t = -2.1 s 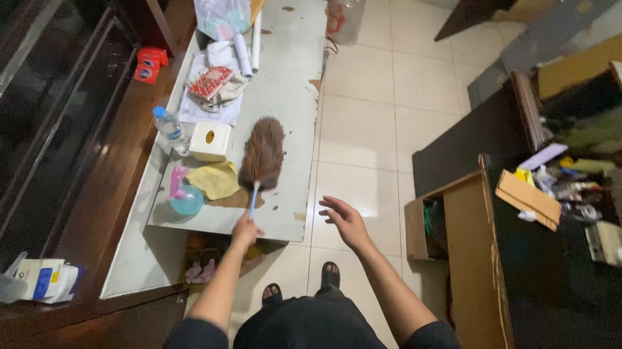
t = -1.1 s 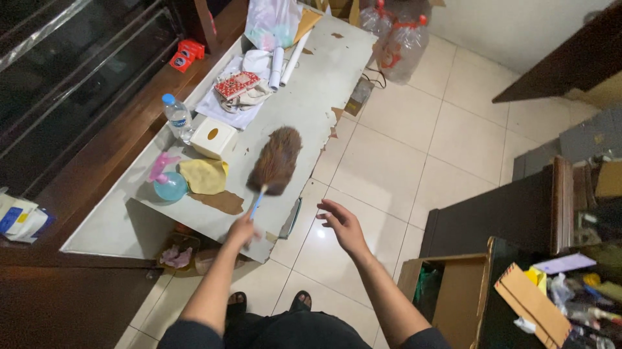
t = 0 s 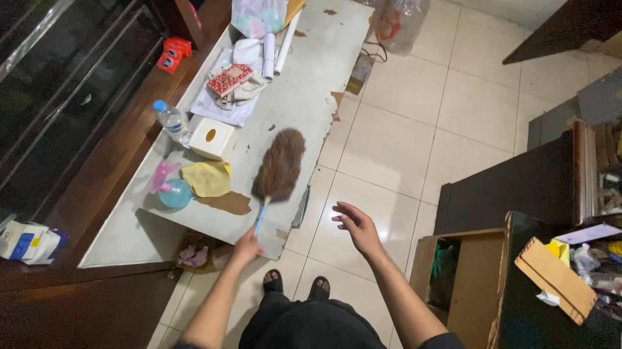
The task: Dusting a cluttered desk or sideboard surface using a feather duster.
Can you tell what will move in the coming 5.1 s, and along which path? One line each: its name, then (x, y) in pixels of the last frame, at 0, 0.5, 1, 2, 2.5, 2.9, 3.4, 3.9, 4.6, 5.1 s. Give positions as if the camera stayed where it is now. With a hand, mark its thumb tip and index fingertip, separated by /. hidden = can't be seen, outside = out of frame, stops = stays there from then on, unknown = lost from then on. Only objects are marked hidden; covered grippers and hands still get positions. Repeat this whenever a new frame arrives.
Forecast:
brown feather duster with blue handle: (277, 174) (271, 179) (274, 178) (274, 187) (284, 146) (274, 191) (279, 147) (271, 204) (287, 147) (272, 193)
left hand: (255, 237)/(257, 223) (242, 238)/(246, 222) (243, 241)/(248, 226) (238, 245)/(245, 239) (267, 195)/(272, 194) (248, 259)/(256, 257) (270, 206)/(275, 199) (263, 280)/(265, 273) (280, 199)/(284, 197) (249, 257)/(253, 253)
right hand: (342, 216)/(338, 203) (324, 209)/(320, 195) (319, 211)/(317, 197) (335, 237)/(338, 222) (342, 231)/(343, 215) (349, 224)/(346, 209) (364, 213)/(358, 200) (362, 207)/(354, 196) (360, 203)/(353, 191) (346, 194)/(341, 183)

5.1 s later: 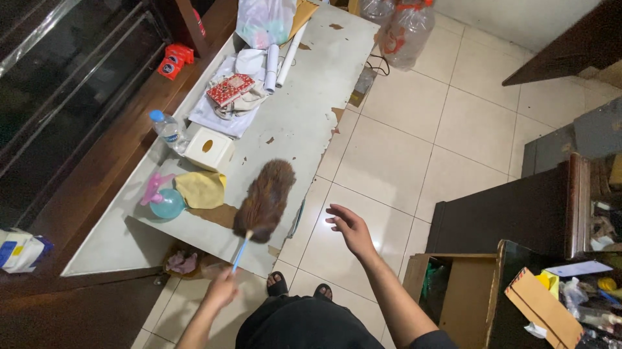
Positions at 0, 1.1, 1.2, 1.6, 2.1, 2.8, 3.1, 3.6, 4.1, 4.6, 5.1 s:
brown feather duster with blue handle: (262, 208) (256, 185) (264, 166) (275, 163) (281, 169) (275, 173) (282, 157) (287, 153) (278, 159) (323, 132) (304, 173)
left hand: (234, 275)/(239, 270) (237, 248)/(242, 245) (249, 224)/(255, 221) (271, 229)/(273, 223) (302, 225)/(303, 226) (293, 236)/(298, 235) (303, 209)/(306, 217) (285, 210)/(285, 212) (296, 218)/(300, 221) (303, 189)/(308, 194) (245, 175)/(257, 174)
right hand: (336, 218)/(331, 206) (315, 198)/(310, 186) (315, 192)/(309, 180) (349, 176)/(341, 166) (379, 165)/(370, 156) (386, 163)/(377, 155) (386, 165)/(378, 157) (380, 170)/(372, 161) (346, 180)/(338, 171) (335, 176)/(331, 174) (360, 182)/(355, 183)

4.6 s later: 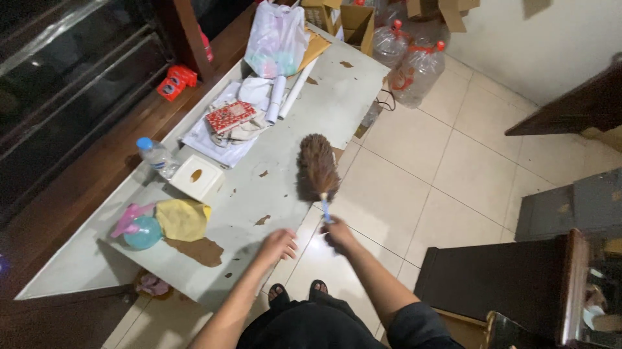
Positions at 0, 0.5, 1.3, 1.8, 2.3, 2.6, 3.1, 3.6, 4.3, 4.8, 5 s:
brown feather duster with blue handle: (320, 174) (294, 212) (327, 168) (330, 170) (332, 158) (391, 93) (379, 90) (339, 158) (361, 126) (324, 172) (351, 142)
left hand: (289, 232)/(294, 237) (228, 215)/(241, 214) (287, 175)/(293, 175) (304, 161)/(308, 160) (312, 155)/(315, 154) (318, 154)/(321, 153) (319, 159)/(323, 158) (318, 158)/(321, 157) (303, 170)/(307, 169) (263, 198)/(269, 195) (249, 206)/(255, 202)
right hand: (325, 222)/(322, 218) (350, 231)/(346, 230) (380, 183)/(375, 181) (388, 167)/(382, 166) (389, 155)/(381, 154) (405, 130)/(402, 132) (403, 121)/(400, 117) (397, 158)/(390, 156) (405, 160)/(399, 155) (384, 186)/(376, 183) (378, 183)/(375, 180)

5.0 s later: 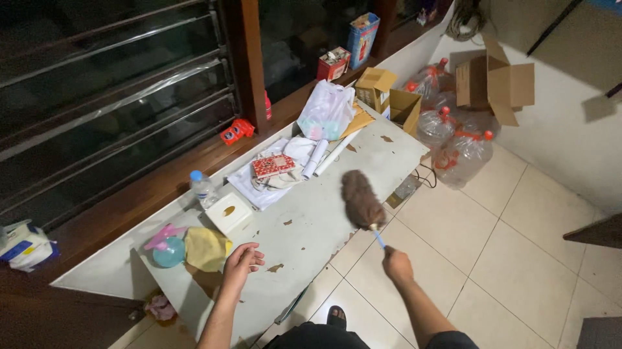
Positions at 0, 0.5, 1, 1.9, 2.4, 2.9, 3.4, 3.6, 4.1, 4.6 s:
brown feather duster with blue handle: (364, 207) (348, 226) (328, 244) (289, 311) (281, 319) (286, 301) (291, 283) (278, 302) (248, 306) (241, 325)
left hand: (251, 249)/(258, 246) (243, 260)/(251, 258) (254, 268)/(262, 265) (269, 321)/(275, 314) (260, 344)/(267, 335) (244, 342)/(251, 334) (210, 322)/(219, 314) (205, 318)/(215, 312) (199, 301)/(210, 295) (214, 315)/(224, 310)
right hand: (386, 253)/(384, 248) (369, 281)/(369, 276) (368, 293)/(363, 286) (359, 331)/(351, 326) (350, 345)/(343, 337) (345, 341)/(339, 331) (340, 339)/(334, 327) (346, 345)/(340, 333) outside/(309, 345) outside

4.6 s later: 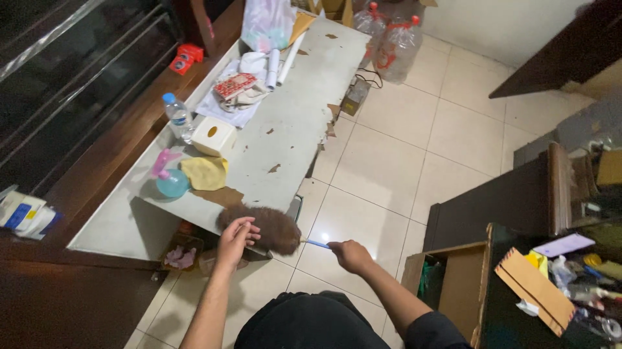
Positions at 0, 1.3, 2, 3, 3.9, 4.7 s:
brown feather duster with blue handle: (270, 231) (267, 216) (246, 202) (225, 239) (255, 223) (238, 218)
left hand: (247, 224)/(253, 219) (289, 261)/(296, 264) (220, 249)/(225, 234) (198, 302)/(201, 284) (220, 273)/(225, 259) (197, 261)/(206, 248)
right hand: (333, 249)/(329, 246) (296, 287)/(291, 276) (292, 274)/(291, 260) (308, 292)/(302, 281) (296, 279)/(298, 262) (280, 283)/(299, 260)

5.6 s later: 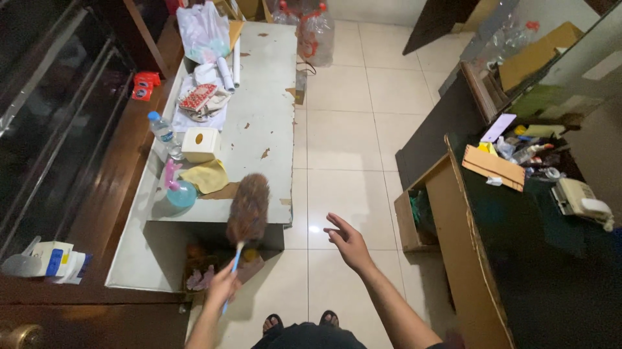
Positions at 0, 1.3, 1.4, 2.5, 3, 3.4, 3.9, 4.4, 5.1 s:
brown feather duster with blue handle: (247, 217) (267, 202) (266, 209) (244, 218) (256, 182) (244, 220) (252, 176) (254, 219) (261, 186)
left hand: (236, 271)/(236, 259) (260, 258)/(258, 247) (255, 271)/(254, 259) (217, 285)/(219, 271) (239, 229)/(243, 218) (219, 288)/(221, 274) (248, 223)/(247, 212) (257, 283)/(251, 272) (264, 243)/(260, 229)
right hand: (331, 233)/(331, 213) (350, 234)/(342, 224) (349, 236)/(341, 225) (312, 239)/(309, 227) (298, 236)/(295, 224) (302, 225)/(297, 215) (321, 203)/(314, 195) (332, 194)/(323, 188) (345, 189)/(336, 183)

